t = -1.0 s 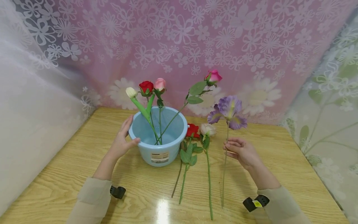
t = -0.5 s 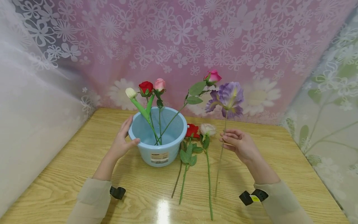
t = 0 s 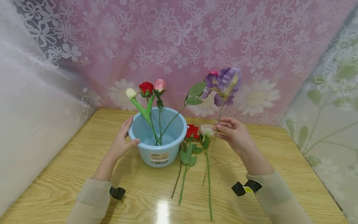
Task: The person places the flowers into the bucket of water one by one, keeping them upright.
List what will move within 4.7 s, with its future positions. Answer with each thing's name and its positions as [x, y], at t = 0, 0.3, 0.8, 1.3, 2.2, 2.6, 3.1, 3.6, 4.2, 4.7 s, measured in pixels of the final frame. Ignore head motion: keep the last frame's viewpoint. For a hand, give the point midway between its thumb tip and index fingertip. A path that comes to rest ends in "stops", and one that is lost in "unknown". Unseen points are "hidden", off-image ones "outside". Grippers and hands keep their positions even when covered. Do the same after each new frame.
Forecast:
purple iris: [220, 113] [221, 105] [220, 93] [213, 85] [192, 89] [187, 96] [181, 104] [179, 108] [179, 111] [179, 113]
right hand: [221, 123] [221, 112] [220, 97] [214, 86] [192, 95] [186, 103] [180, 110] [179, 115] [180, 117] [183, 117]

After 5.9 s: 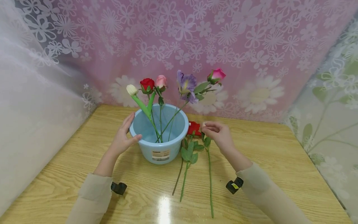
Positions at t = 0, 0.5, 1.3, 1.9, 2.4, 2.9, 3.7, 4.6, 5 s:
cream rose: [209, 155] [209, 155] [209, 155] [209, 155] [208, 155] [208, 155] [210, 153] [217, 145] [220, 141]
right hand: [207, 126] [212, 136] [215, 152] [214, 158] [211, 160] [211, 160] [214, 156] [222, 149] [224, 146]

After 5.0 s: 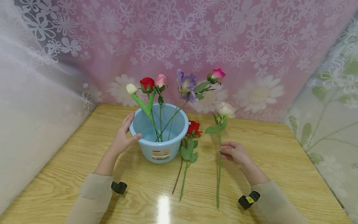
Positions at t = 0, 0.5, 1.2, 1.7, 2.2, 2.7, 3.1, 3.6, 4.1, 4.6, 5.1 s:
cream rose: [220, 141] [224, 131] [225, 120] [215, 108] [203, 95] [198, 74] [193, 61] [182, 74] [174, 93] [170, 100] [169, 103]
right hand: [224, 146] [226, 140] [226, 131] [216, 121] [205, 109] [198, 90] [191, 78] [182, 90] [175, 106] [172, 112] [172, 116]

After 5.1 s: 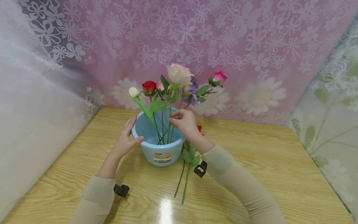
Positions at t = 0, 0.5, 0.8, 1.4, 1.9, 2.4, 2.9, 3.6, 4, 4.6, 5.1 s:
right hand: [173, 118] [173, 119] [174, 118] [184, 120] [197, 125] [201, 134] [203, 147] [202, 157] [200, 163] [194, 162] [193, 163]

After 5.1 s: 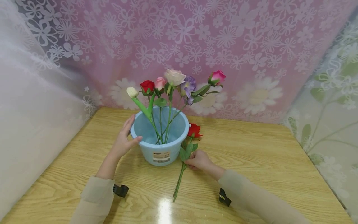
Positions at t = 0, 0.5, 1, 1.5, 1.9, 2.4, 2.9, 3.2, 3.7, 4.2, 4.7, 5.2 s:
large open red rose: [187, 154] [192, 148] [192, 148] [193, 148] [194, 148] [196, 147] [203, 140] [212, 133] [229, 121] [233, 113] [222, 103] [213, 90]
right hand: [191, 162] [197, 156] [195, 164] [194, 167] [195, 165] [199, 159] [206, 152] [212, 148] [225, 141] [226, 137] [217, 129] [206, 119]

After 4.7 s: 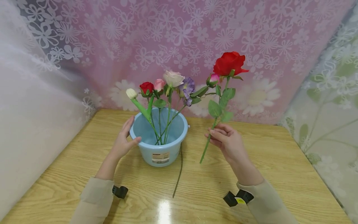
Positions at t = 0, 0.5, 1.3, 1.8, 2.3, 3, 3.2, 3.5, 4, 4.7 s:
large open red rose: [220, 103] [212, 91] [192, 82] [178, 92] [169, 97] [164, 98] [163, 99] [162, 100] [146, 117] [146, 117]
right hand: [215, 129] [204, 119] [186, 111] [176, 117] [170, 122] [167, 125] [167, 125] [167, 126] [166, 128] [180, 127]

